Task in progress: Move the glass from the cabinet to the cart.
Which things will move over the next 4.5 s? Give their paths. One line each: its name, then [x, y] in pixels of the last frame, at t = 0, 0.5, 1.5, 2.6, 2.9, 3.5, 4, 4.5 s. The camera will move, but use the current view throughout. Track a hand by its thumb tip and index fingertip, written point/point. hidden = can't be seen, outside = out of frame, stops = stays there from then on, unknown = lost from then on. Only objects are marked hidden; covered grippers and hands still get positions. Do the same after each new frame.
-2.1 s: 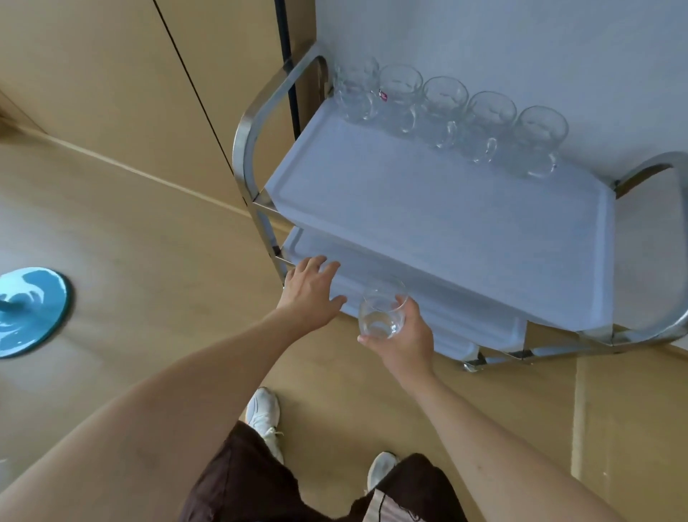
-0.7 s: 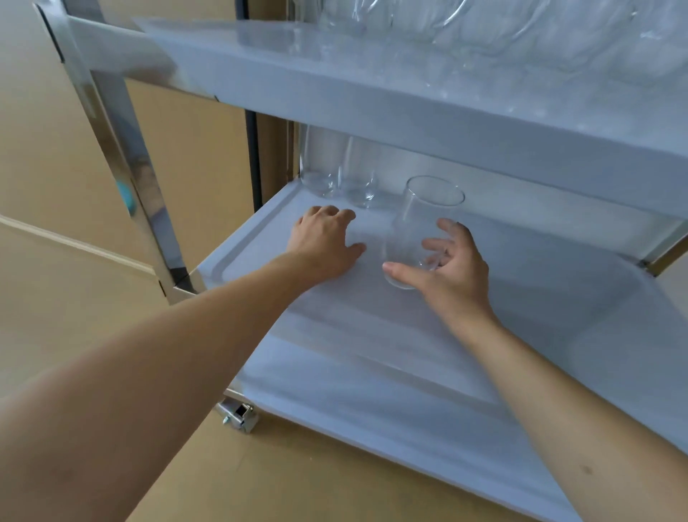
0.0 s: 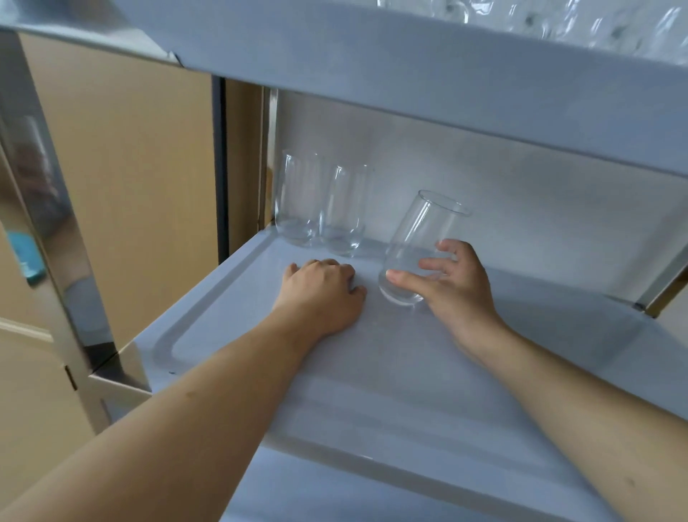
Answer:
tall clear glass tumbler: [423, 248] [411, 222] [395, 216] hidden hidden hidden hidden hidden
left hand: [358, 284]/[344, 291] [360, 283]/[348, 288] [354, 283]/[341, 296] [418, 393]/[380, 351] [634, 425]/[469, 345] unknown
right hand: [386, 271]/[431, 242] [382, 238]/[428, 215] [377, 253]/[423, 226] [474, 422]/[486, 380] outside/[651, 421] unknown

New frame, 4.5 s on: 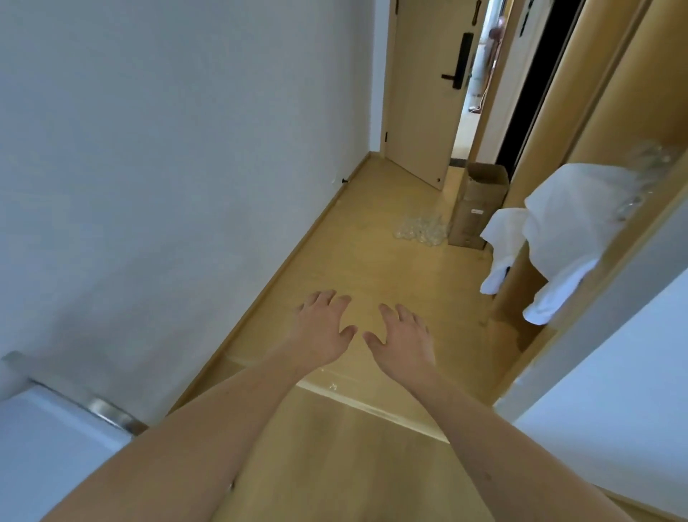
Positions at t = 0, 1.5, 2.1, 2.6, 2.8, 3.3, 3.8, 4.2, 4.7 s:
left hand: [355, 324]/[348, 293] [433, 186]/[439, 172] [502, 162]/[510, 151] [568, 159]/[582, 150] [589, 155]/[609, 147] [646, 143]/[677, 135] outside outside outside
right hand: [365, 329]/[383, 303] [442, 191]/[463, 184] [512, 170]/[532, 166] [566, 167]/[592, 168] [586, 161]/[616, 162] [633, 154]/[670, 154] outside outside outside

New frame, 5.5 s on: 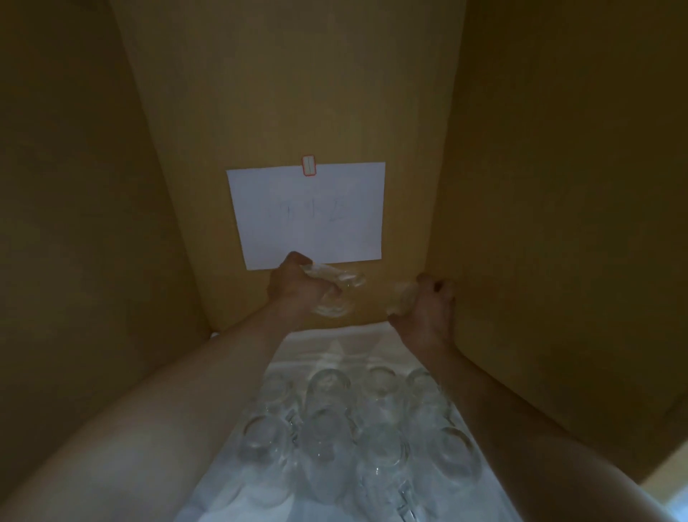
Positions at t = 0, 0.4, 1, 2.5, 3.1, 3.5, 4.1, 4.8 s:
clear glass mug with handle: [334, 291] [316, 267] [303, 313] hidden hidden hidden hidden hidden
tall clear glass tumbler: [406, 300] [395, 281] [448, 346] hidden hidden hidden hidden hidden
left hand: [344, 289]/[314, 266] [309, 263]/[302, 272] [296, 362]/[312, 322] unknown
right hand: [387, 316]/[418, 283] [375, 292]/[430, 295] [401, 372]/[477, 375] unknown

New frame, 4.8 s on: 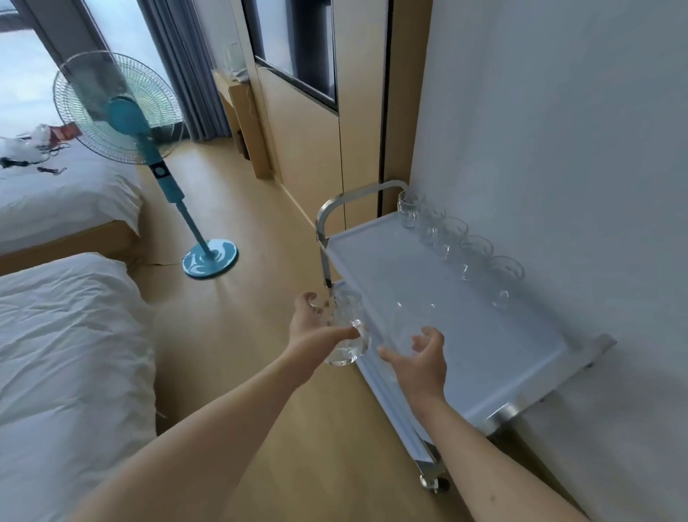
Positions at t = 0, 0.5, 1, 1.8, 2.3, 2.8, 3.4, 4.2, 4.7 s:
clear glass mug with handle: [342, 327] [378, 285] [396, 289] [435, 302] [437, 302] [431, 305] [469, 272] [547, 295] [539, 315]
tall clear glass tumbler: [410, 335] [423, 301] [424, 309] [475, 323] [472, 333] [467, 337] stops
left hand: [361, 332]/[322, 296] [383, 295]/[368, 254] [393, 292]/[396, 258] [434, 310]/[434, 275] [440, 313]/[437, 276] [426, 313]/[432, 282] [459, 284]/[466, 245] [463, 284]/[466, 263] [489, 282]/[499, 276]
right hand: [378, 347]/[418, 327] [395, 310]/[433, 304] [395, 310]/[438, 319] [443, 320]/[481, 330] [442, 329]/[485, 340] [441, 354]/[490, 356] [452, 243]/[505, 240] [516, 282]/[571, 262] [513, 301]/[559, 288]

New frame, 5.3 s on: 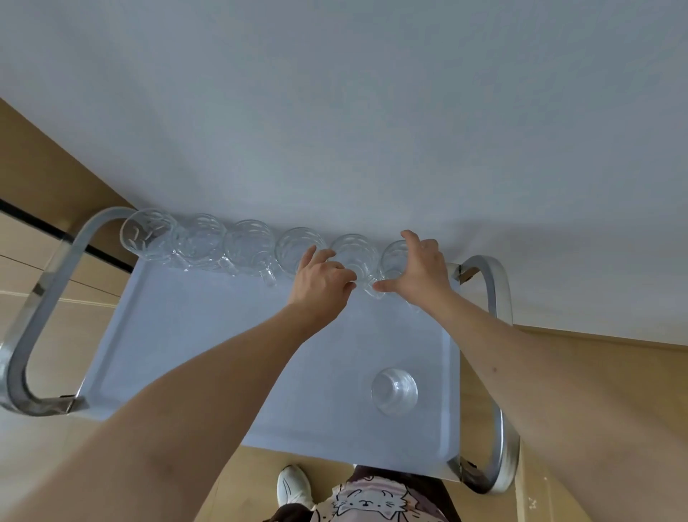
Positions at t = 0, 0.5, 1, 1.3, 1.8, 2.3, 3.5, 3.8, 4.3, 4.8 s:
tall clear glass tumbler: [393, 391] [393, 391] [393, 391] [393, 391] [371, 415] [325, 475] [221, 479] [231, 445] [235, 404] [238, 380]
left hand: [348, 283]/[349, 281] [336, 285]/[339, 263] [329, 313]/[331, 280] [316, 355]/[318, 319] [281, 419]/[283, 377] [236, 503]/[228, 450] [182, 499]/[170, 468] [204, 458]/[192, 433] [215, 409]/[206, 391] [224, 375]/[216, 359]
right hand: [369, 287]/[403, 235] [371, 276]/[412, 231] [352, 336]/[384, 295] [349, 392]/[385, 336] [351, 451]/[367, 387] outside/[317, 444] [201, 507]/[223, 448] [215, 464]/[234, 417] [215, 415]/[235, 383] [220, 397]/[245, 362]

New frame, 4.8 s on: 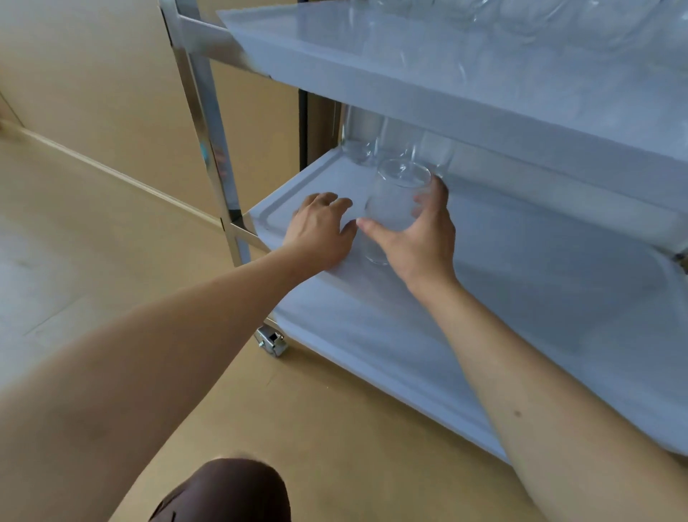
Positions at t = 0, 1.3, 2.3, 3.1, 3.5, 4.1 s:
tall clear glass tumbler: [392, 210] [483, 161] [475, 159] hidden hidden hidden
left hand: [353, 220]/[346, 200] [415, 210]/[409, 209] [417, 211]/[408, 210] [416, 234]/[400, 225] [473, 81]/[418, 109] unknown
right hand: [358, 217]/[420, 179] [454, 159]/[503, 149] [461, 187]/[508, 177] [436, 247]/[460, 229] [542, 161]/[550, 182] unknown

